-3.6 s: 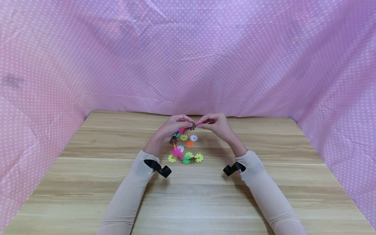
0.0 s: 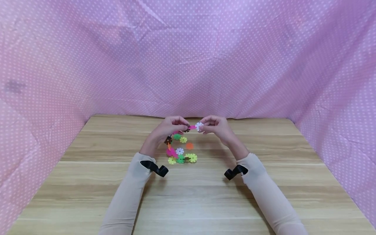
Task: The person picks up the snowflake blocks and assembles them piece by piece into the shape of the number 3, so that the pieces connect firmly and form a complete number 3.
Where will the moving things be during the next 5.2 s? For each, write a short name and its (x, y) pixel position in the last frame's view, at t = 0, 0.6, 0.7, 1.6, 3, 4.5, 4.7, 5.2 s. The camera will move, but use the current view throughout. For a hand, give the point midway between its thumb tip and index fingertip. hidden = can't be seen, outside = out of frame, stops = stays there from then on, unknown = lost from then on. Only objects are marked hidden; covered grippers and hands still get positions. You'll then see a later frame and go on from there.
chain of interlocked colorful snowflake blocks: (169, 140) (169, 141) (169, 141) (168, 142) (178, 126) (180, 122) stops
white snowflake block: (199, 127) (199, 128) (199, 128) (200, 136) (195, 146) (180, 149) stops
yellow snowflake block: (187, 156) (187, 156) (187, 156) (187, 156) (187, 156) (190, 156) (193, 154) (196, 143)
left hand: (186, 126) (188, 128) (187, 127) (189, 130) (185, 135) (179, 134) stops
right hand: (199, 126) (199, 127) (199, 127) (199, 136) (195, 147) (188, 158) (191, 157) (195, 143)

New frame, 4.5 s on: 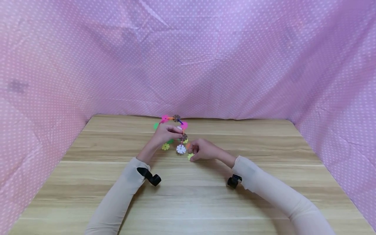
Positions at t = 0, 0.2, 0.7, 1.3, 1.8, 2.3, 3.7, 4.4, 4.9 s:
chain of interlocked colorful snowflake blocks: (181, 122) (181, 122) (182, 121) (183, 122) (186, 122) (187, 122) (189, 121) (188, 123) (181, 121)
yellow snowflake block: (191, 157) (194, 154) (197, 144) (195, 134) (193, 134) (193, 135) (193, 136) (193, 136) (188, 133)
right hand: (189, 159) (192, 157) (196, 144) (195, 135) stops

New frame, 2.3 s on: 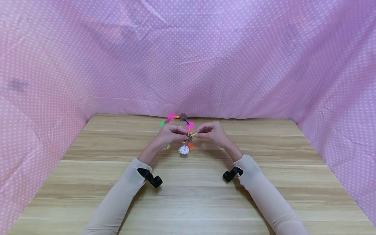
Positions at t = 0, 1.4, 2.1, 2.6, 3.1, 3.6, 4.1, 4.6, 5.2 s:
chain of interlocked colorful snowflake blocks: (187, 121) (190, 121) (188, 122) (182, 120) (177, 118) (178, 118) (180, 118) (182, 119) (183, 120)
white snowflake block: (184, 149) (182, 150) (185, 151) (181, 149) (177, 146) (178, 146) stops
yellow snowflake block: (193, 135) (194, 136) (193, 135) (189, 132) (185, 131) (186, 131) (186, 132) (188, 132) (190, 134)
orange snowflake block: (192, 146) (192, 146) (192, 146) (192, 146) (192, 146) (191, 146) (197, 140) (201, 131) (197, 130)
left hand: (186, 136) (186, 136) (186, 137) (181, 135) (178, 132) (179, 132) (179, 132) (180, 133) (182, 134)
right hand: (194, 135) (194, 137) (194, 135) (194, 135) (190, 146) (189, 148) (196, 140) (201, 131) (197, 131)

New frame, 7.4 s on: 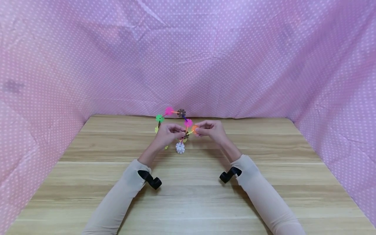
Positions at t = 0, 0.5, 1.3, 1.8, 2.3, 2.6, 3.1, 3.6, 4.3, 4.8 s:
chain of interlocked colorful snowflake blocks: (186, 119) (185, 118) (174, 114) (172, 114) (173, 114) (175, 114) (175, 114) (176, 115) stops
white snowflake block: (180, 148) (180, 147) (174, 142) (173, 141) (174, 141) (175, 142) stops
yellow snowflake block: (190, 133) (190, 132) (182, 127) (181, 125) (181, 126) (183, 126) (184, 127) stops
orange snowflake block: (195, 130) (195, 129) (186, 123) (185, 121) (186, 122) (187, 123) (188, 123) stops
white snowflake block: (181, 150) (181, 150) (181, 150) (180, 150) (184, 152) (187, 151) (192, 147) (198, 133) (198, 127) (198, 126)
left hand: (183, 133) (183, 133) (174, 128) (173, 127) (174, 127) (175, 127) (176, 128) stops
right hand: (195, 129) (194, 128) (187, 143) (178, 151) (181, 154) (185, 154) (189, 148) (196, 134) (199, 128) (198, 127)

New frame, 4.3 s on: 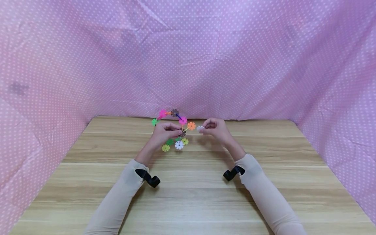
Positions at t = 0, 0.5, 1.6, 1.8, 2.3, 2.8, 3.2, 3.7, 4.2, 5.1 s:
chain of interlocked colorful snowflake blocks: (179, 117) (180, 118) (183, 117) (183, 117) (182, 121) (179, 133) (171, 143) (168, 147) (163, 146) (162, 146)
white snowflake block: (179, 145) (180, 145) (181, 145) (182, 146) (186, 148) (193, 154) (193, 163) (191, 165) (189, 157) (189, 155)
yellow snowflake block: (187, 129) (188, 130) (190, 130) (191, 130) (191, 130) (189, 137) (186, 146) (182, 149) (178, 144) (176, 144)
orange snowflake block: (192, 126) (192, 126) (194, 125) (194, 126) (194, 126) (192, 131) (186, 139) (183, 142) (178, 139) (176, 137)
white snowflake block: (200, 129) (200, 127) (200, 127) (200, 127) (200, 126) (197, 131) (191, 137) (188, 137) (182, 133) (180, 133)
left hand: (180, 131) (180, 131) (183, 131) (183, 132) (184, 133) (177, 138) (180, 132) (182, 139) (176, 135) (174, 135)
right hand: (201, 130) (200, 128) (199, 127) (199, 127) (199, 126) (197, 131) (191, 137) (187, 138) (189, 136) (183, 143)

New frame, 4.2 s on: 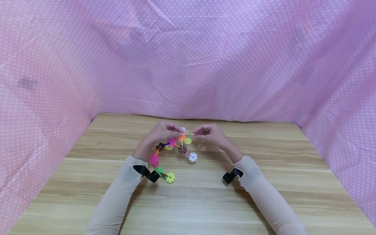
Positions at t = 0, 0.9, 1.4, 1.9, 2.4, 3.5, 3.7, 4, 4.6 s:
yellow snowflake block: (188, 141) (188, 141) (189, 143) (190, 142) (194, 140) (196, 129) (196, 130) stops
right hand: (193, 136) (187, 142) (189, 143) (189, 143) (193, 139) (197, 128) (196, 128) stops

